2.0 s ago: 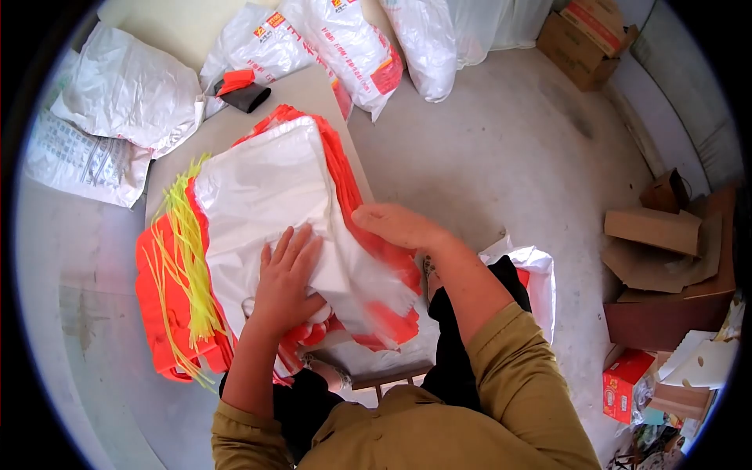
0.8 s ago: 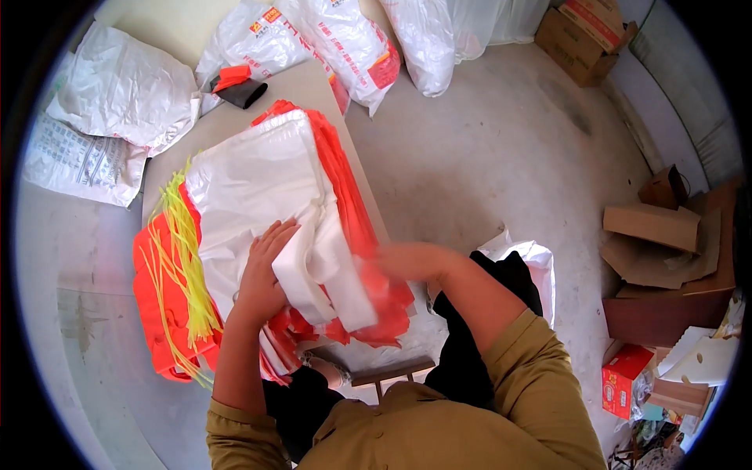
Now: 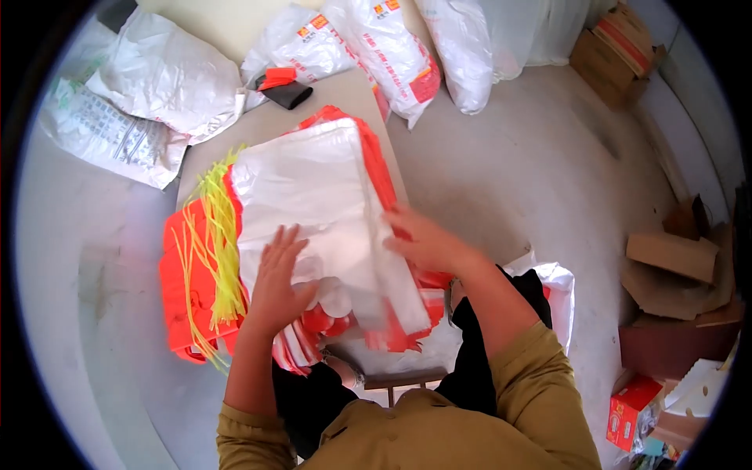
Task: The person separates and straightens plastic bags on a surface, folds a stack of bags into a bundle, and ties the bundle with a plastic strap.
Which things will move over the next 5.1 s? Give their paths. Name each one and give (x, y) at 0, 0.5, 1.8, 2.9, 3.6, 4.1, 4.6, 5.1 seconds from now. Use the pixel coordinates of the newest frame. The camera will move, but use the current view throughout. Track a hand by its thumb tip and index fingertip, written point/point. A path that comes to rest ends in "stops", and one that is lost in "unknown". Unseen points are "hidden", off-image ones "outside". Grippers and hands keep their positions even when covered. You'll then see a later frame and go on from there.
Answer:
bundle of white plastic bags: (315, 219) (303, 218) (291, 232) (275, 238) (275, 234) (277, 237) (277, 239) (269, 247)
left hand: (308, 282)/(303, 239) (253, 259)/(243, 242) (276, 266)/(266, 239) (284, 288)/(280, 279) (235, 265)/(231, 250) (260, 308)/(264, 289) (260, 316)/(261, 294) (280, 315)/(280, 301)
right hand: (388, 243)/(389, 213) (358, 218)/(370, 185) (328, 259)/(319, 237) (305, 278)/(295, 267) (301, 256)/(301, 252) (321, 297)/(296, 294) (323, 299)/(297, 296) (310, 315)/(295, 305)

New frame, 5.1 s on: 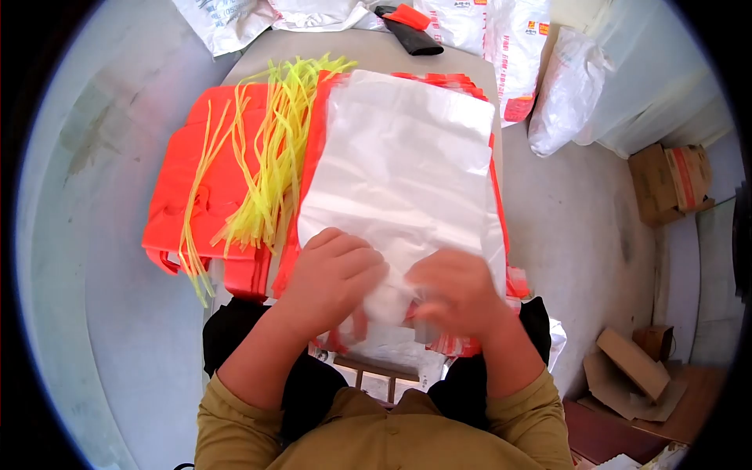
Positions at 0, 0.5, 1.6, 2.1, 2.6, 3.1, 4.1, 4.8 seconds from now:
bundle of white plastic bags: (402, 194) (408, 212) (569, 336) (398, 209) (402, 222) (406, 225) (407, 217) (403, 200)
left hand: (369, 282)/(384, 265) (344, 268)/(334, 242) (426, 384)/(442, 359) (383, 291)/(390, 291) (396, 306)/(404, 303) (419, 321)/(418, 334) (467, 344)/(460, 347) (312, 265)/(320, 260)
right hand: (416, 297)/(410, 280) (477, 254)/(468, 227) (670, 283)/(678, 258) (408, 154)/(404, 128) (435, 214)/(433, 184) (506, 193)/(524, 181) (446, 225)/(439, 203) (434, 253)/(423, 233)

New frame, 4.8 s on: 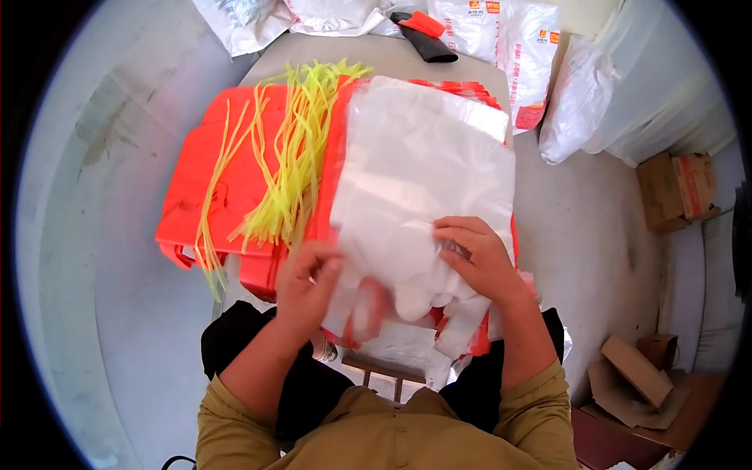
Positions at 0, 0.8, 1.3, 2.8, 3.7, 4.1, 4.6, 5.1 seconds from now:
bundle of white plastic bags: (421, 202) (412, 203) (416, 206) (429, 206) (432, 197) (434, 196) (439, 212) (440, 213)
left hand: (332, 262)/(340, 257) (326, 264)/(331, 256) (342, 269)/(331, 224) (395, 245)/(403, 224) (401, 286)/(412, 265) (410, 278)/(415, 266) (412, 271)/(415, 261) (405, 267)/(410, 256)
right hand: (449, 253)/(438, 234) (444, 250)/(436, 231) (444, 250)/(435, 232) (420, 311)/(415, 310) (429, 279)/(428, 271) (435, 272)/(438, 266) (509, 251)/(511, 231) (514, 249)/(514, 227)

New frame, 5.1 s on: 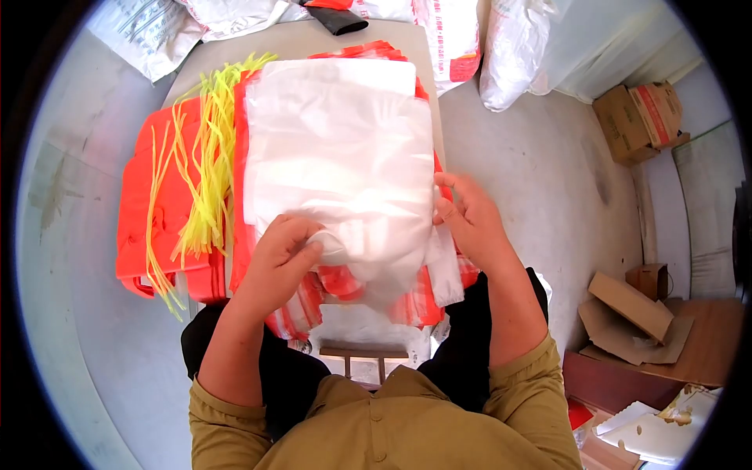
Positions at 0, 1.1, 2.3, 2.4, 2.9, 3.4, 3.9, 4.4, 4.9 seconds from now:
bundle of white plastic bags: (343, 182) (339, 186) (327, 170) (328, 169) (328, 168) (331, 169) (328, 169) (333, 169) (325, 173)
left hand: (315, 247)/(321, 235) (317, 247)/(321, 238) (320, 278)/(321, 271) (320, 278)/(323, 270) (319, 281)/(325, 273) (321, 270)/(328, 259) (328, 250)/(324, 243) (313, 266)/(324, 244) (304, 253)/(319, 233)
right hand: (440, 203)/(438, 179) (430, 272)/(403, 246) (370, 254)/(359, 245) (366, 247)/(359, 238) (351, 237)/(340, 216) (333, 242)/(325, 226) (353, 276)/(342, 270) (360, 267)/(344, 254) (357, 258)/(341, 241)

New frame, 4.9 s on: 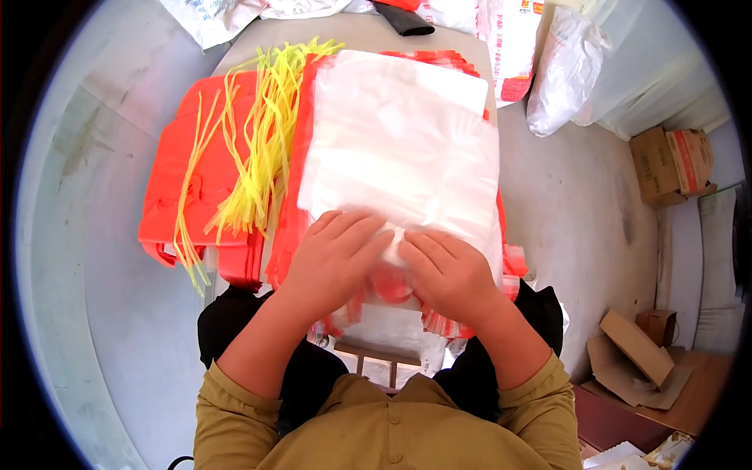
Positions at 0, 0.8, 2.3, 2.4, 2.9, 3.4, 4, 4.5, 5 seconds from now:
left hand: (365, 251)/(385, 233) (355, 264)/(371, 247) (346, 206)/(340, 218) (346, 204)/(341, 216) (340, 197)/(327, 214) (340, 206)/(316, 223) (382, 245)/(388, 195) (356, 234)/(374, 189) (358, 237)/(376, 194)
right hand: (418, 264)/(408, 245) (439, 274)/(423, 261) (483, 242)/(483, 196) (484, 237)/(485, 197) (483, 228)/(482, 207) (486, 220)/(487, 209) (412, 250)/(405, 194) (417, 241)/(406, 185) (422, 180)/(417, 171)

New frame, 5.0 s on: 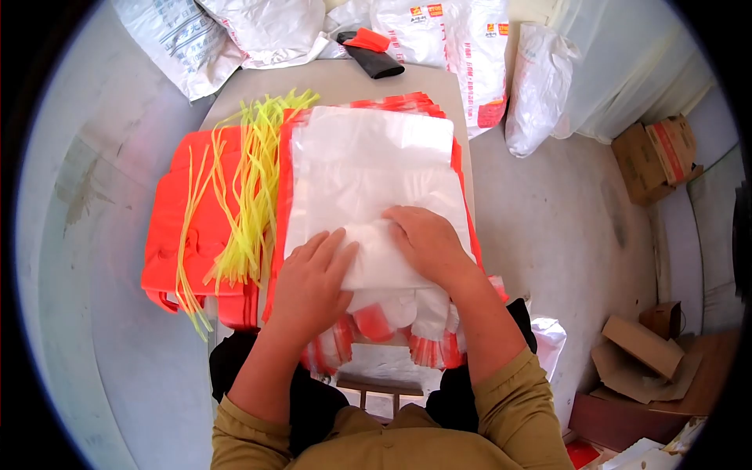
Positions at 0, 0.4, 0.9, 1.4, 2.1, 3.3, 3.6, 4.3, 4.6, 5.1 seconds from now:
bundle of white plastic bags: (377, 229) (377, 230) (378, 234) (384, 250) (386, 251) (385, 238) stops
left hand: (340, 285)/(352, 246) (332, 281)/(348, 251) (335, 281)/(338, 260) (327, 277)/(339, 272) (309, 253)/(308, 253) (313, 236)/(292, 203) (313, 234)/(295, 204) (365, 274)/(361, 227) (352, 272)/(357, 228) (352, 270)/(356, 231)
right hand: (393, 228)/(389, 219) (391, 240)/(387, 220) (441, 275)/(418, 248) (472, 291)/(454, 254) (457, 277)/(449, 255) (456, 245)/(450, 241) (474, 251)/(480, 243) (418, 274)/(404, 235) (422, 260)/(405, 234) (428, 252)/(414, 232)

